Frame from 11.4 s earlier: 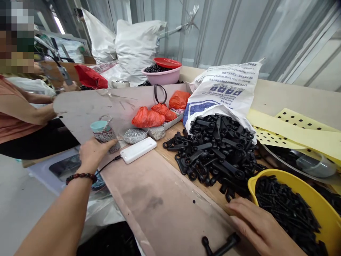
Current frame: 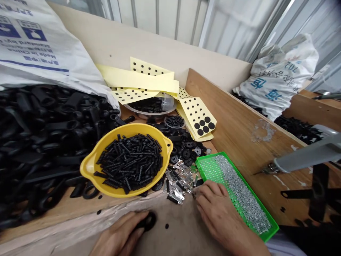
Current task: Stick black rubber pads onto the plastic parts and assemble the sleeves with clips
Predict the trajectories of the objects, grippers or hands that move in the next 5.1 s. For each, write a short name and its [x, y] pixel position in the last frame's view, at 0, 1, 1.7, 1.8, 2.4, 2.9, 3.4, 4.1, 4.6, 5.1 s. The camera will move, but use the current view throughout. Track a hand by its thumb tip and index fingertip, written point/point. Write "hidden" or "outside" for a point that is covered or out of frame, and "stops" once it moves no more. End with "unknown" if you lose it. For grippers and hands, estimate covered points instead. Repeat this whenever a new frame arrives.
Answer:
yellow plastic colander of black pins: [128, 159] [128, 159] [121, 143] [119, 143] [84, 146] [51, 154] [82, 153] [175, 137] [177, 139] [175, 144]
black plastic crank handle with knob: [141, 226] [130, 239] stops
left hand: [143, 230]/[150, 214] [134, 214]/[136, 201] [111, 174]/[115, 171] [108, 173]/[112, 169] [71, 184]/[73, 178] [36, 201]/[36, 196] [64, 191]/[73, 189] [98, 193]/[113, 186] [100, 227]/[109, 223] [142, 231]/[150, 214]
right hand: [198, 205]/[196, 209] [178, 195]/[170, 192] [158, 217]/[152, 208] [156, 217]/[150, 208] [151, 182]/[143, 180] [151, 169]/[145, 169] [131, 148]/[116, 159] [189, 150]/[187, 143] [191, 155]/[190, 144] [191, 156]/[190, 145]

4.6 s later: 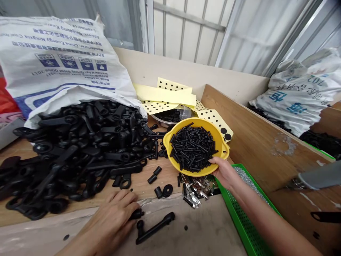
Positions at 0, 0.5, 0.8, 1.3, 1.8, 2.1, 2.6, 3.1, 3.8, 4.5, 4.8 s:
yellow plastic colander of black pins: [196, 146] [194, 150] [192, 151] [192, 152] [191, 153] [191, 153] [187, 155] [189, 154] [189, 146] [193, 144] [195, 143]
left hand: [134, 214]/[140, 212] [166, 225]/[172, 211] [168, 191]/[170, 182] [163, 194]/[167, 184] [165, 197]/[165, 186] [162, 196]/[165, 184] [159, 194]/[162, 187] [159, 194]/[162, 184] [193, 187]/[199, 184] [186, 182]/[188, 185] [174, 178]/[178, 178]

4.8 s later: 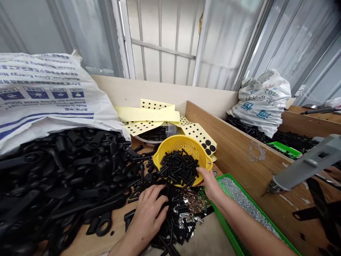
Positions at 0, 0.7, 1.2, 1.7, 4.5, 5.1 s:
yellow plastic colander of black pins: [182, 161] [182, 161] [180, 161] [184, 160] [164, 168] [199, 139]
left hand: [163, 206]/[167, 204] [131, 181]/[145, 178] [128, 178]/[140, 180] [128, 180]/[133, 183] unknown
right hand: [197, 168]/[197, 163] [196, 167]/[196, 163] [195, 167]/[194, 163] [198, 166]/[198, 163] [188, 165]/[176, 170] [208, 147]/[205, 146]

